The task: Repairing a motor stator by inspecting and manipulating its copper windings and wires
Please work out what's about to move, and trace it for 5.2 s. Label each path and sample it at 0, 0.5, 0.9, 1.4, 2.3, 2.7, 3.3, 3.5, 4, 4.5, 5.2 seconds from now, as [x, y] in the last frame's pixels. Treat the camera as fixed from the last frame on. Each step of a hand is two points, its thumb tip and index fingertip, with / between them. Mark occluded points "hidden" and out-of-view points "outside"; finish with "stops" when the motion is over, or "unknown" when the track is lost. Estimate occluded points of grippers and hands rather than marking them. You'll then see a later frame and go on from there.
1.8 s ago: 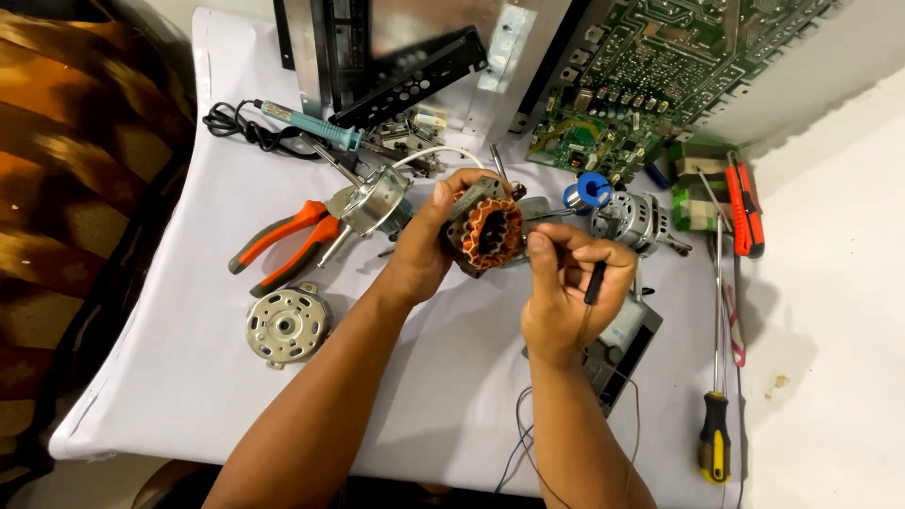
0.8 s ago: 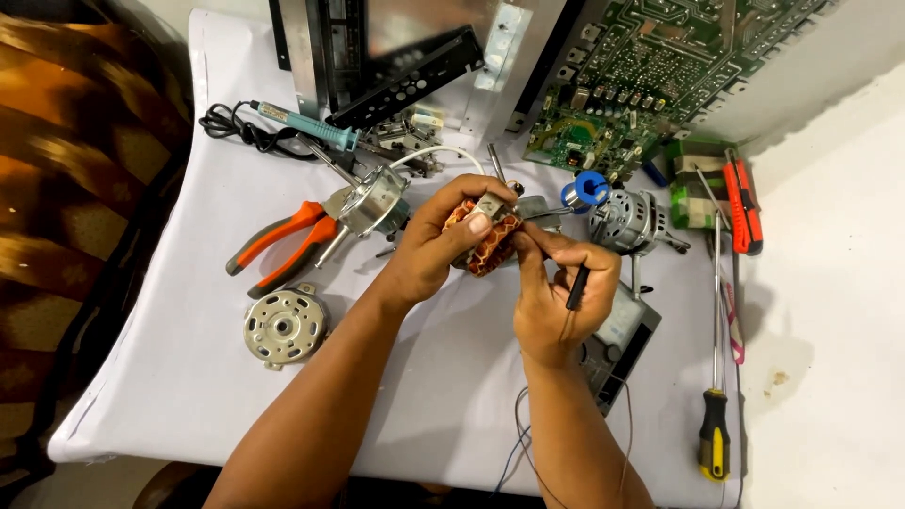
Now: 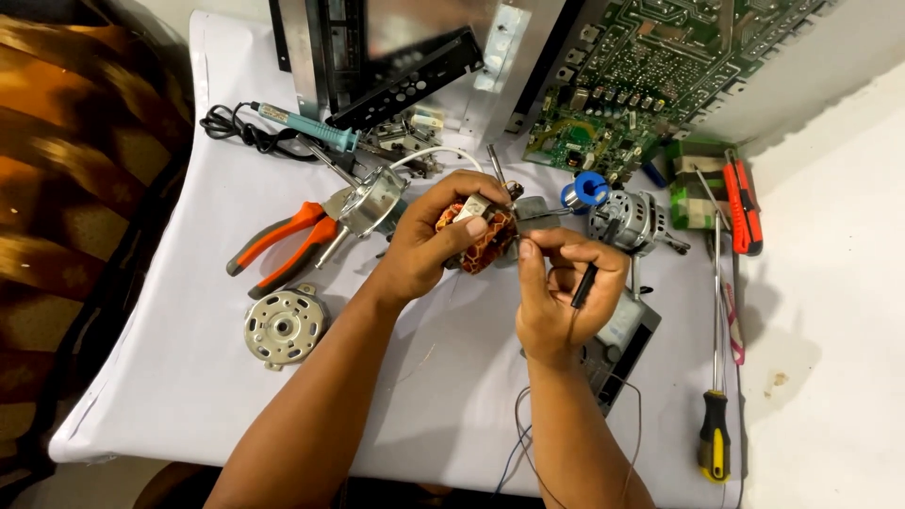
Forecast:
motor stator with copper windings: [477, 235] [479, 238] [480, 240] [479, 244] [481, 245] [466, 237] [461, 232] [464, 234] [461, 232] [454, 227] [446, 220]
black multimeter probe with lead: [584, 284] [578, 280] [587, 265] [584, 257] [594, 267] [575, 261] [579, 252] [574, 249] [571, 248] [593, 241] [618, 245]
left hand: [483, 222]/[500, 197] [492, 238]/[504, 206] [489, 236]/[506, 210] [494, 250]/[506, 213] [494, 255]/[504, 220] [481, 244]/[490, 205] [463, 235]/[483, 199] [464, 234]/[485, 199] [467, 235]/[484, 198] [453, 223]/[474, 189] [426, 202]/[460, 171]
right hand: [526, 242]/[570, 254] [517, 236]/[556, 248] [539, 242]/[564, 243] [531, 236]/[561, 242] [557, 234]/[582, 242] [526, 241]/[556, 231] [538, 262]/[561, 236] [531, 253]/[557, 234] [517, 248]/[547, 233] [575, 247]/[594, 234] [612, 249]/[632, 232]

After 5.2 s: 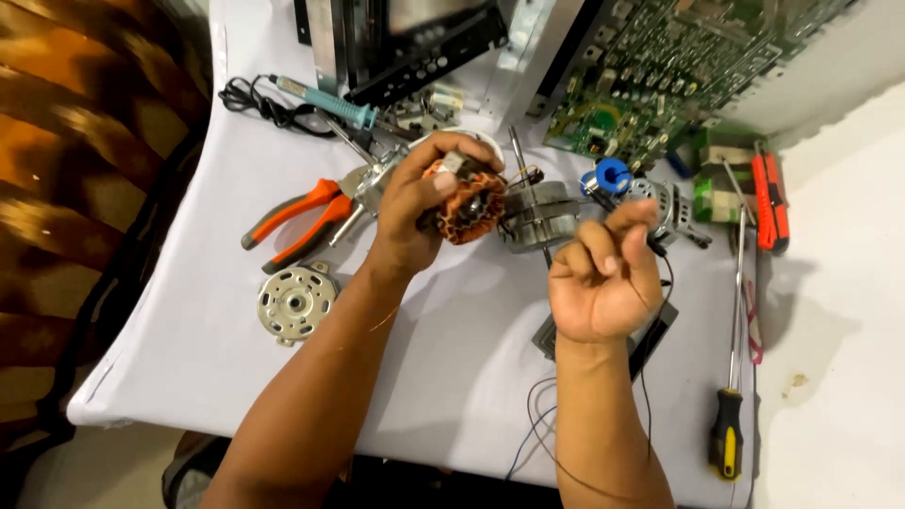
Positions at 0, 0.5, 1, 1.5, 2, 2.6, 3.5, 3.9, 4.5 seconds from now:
motor stator with copper windings: [465, 199] [450, 188] [460, 195] [465, 194] [484, 210] [459, 365] [446, 388] [450, 398] [457, 402]
black multimeter probe with lead: [641, 232] [651, 233] [630, 229] [618, 236] [620, 245] [637, 305] hidden hidden hidden
left hand: [445, 179]/[481, 149] [415, 160]/[464, 138] [428, 170]/[478, 151] [440, 171]/[484, 150] [481, 201]/[500, 163] [466, 369]/[458, 320] [443, 371]/[456, 351] [449, 383]/[460, 363] [486, 394]/[484, 387]
right hand: [634, 236]/[656, 218] [645, 230]/[670, 228] [625, 233]/[634, 218] [613, 224]/[615, 207] [611, 228]/[610, 214] [624, 306]/[613, 257] outside outside/[577, 491] [516, 402]/[513, 380]

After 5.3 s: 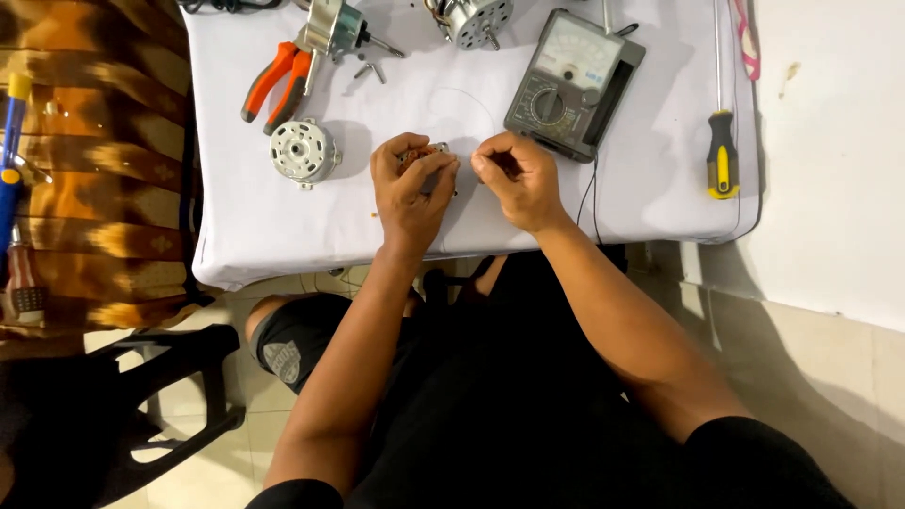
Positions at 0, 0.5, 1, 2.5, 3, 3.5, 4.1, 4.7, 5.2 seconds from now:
left hand: [454, 160]/[450, 157] [447, 157]/[444, 156] [451, 158]/[446, 156] [457, 165]/[443, 162] [462, 166]/[456, 155] [463, 169]/[458, 166] [464, 175]/[455, 172] [457, 176]/[451, 163] [453, 168]/[450, 167]
right hand: [474, 158]/[477, 157] [486, 154]/[479, 162] [499, 147]/[490, 155] [505, 160]/[493, 167] [507, 161]/[495, 168] [510, 161]/[496, 166] [502, 165]/[497, 167] [468, 173]/[468, 178] [467, 172]/[464, 174]

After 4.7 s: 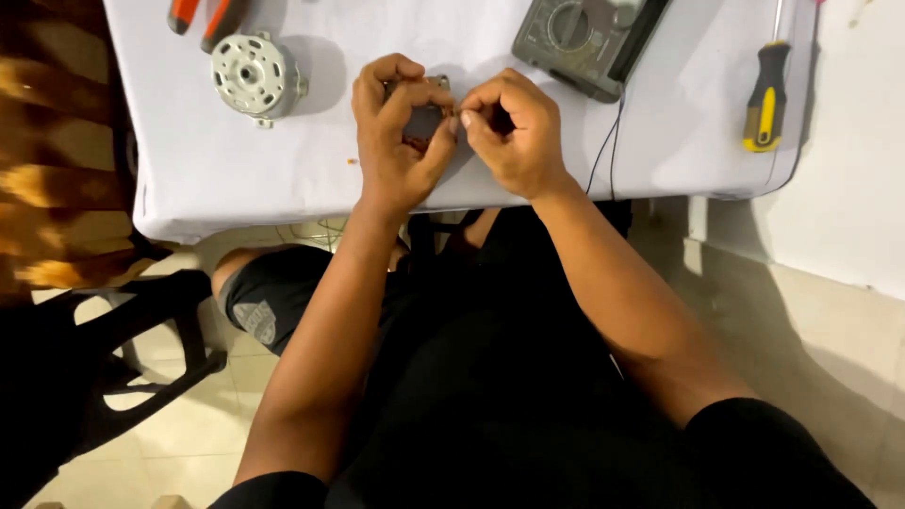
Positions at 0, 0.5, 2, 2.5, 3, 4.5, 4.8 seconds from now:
motor stator with copper windings: [421, 113] [421, 111] [427, 118] [428, 121] [421, 121] [415, 143] [415, 148]
left hand: [453, 119]/[445, 103] [449, 109]/[444, 108] [450, 113]/[445, 106] [420, 99]/[426, 110] [384, 94]/[392, 99] [385, 104]/[385, 100] [390, 109]/[363, 88]
right hand: [467, 116]/[466, 122] [464, 113]/[461, 116] [463, 110]/[463, 109] [525, 90]/[502, 49] [437, 157]/[433, 58] [425, 187]/[427, 73] [429, 189]/[424, 81]

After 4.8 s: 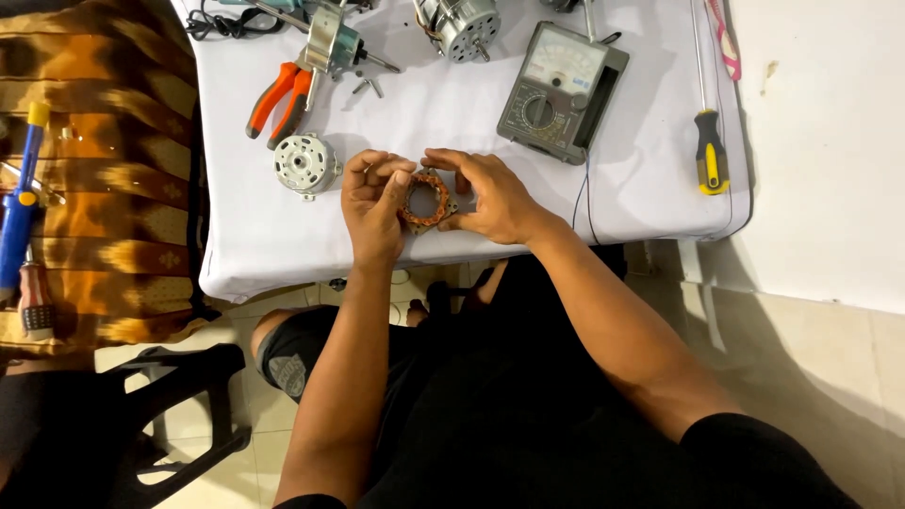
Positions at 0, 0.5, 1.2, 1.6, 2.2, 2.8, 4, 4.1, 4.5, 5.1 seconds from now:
motor stator with copper windings: [424, 201] [430, 207] [426, 204] [447, 172] [408, 154] [413, 151] [422, 156] stops
left hand: [404, 172]/[383, 158] [418, 190]/[389, 177] [399, 164]/[371, 151] [403, 167]/[419, 146] [415, 179]/[383, 141] [425, 174]/[389, 149] [432, 180]/[394, 151] stops
right hand: [437, 234]/[429, 151] [443, 240]/[423, 162] [441, 237]/[423, 161] [451, 213]/[460, 135] [448, 190]/[456, 162] [462, 166]/[462, 164] [456, 174]/[460, 173] stops

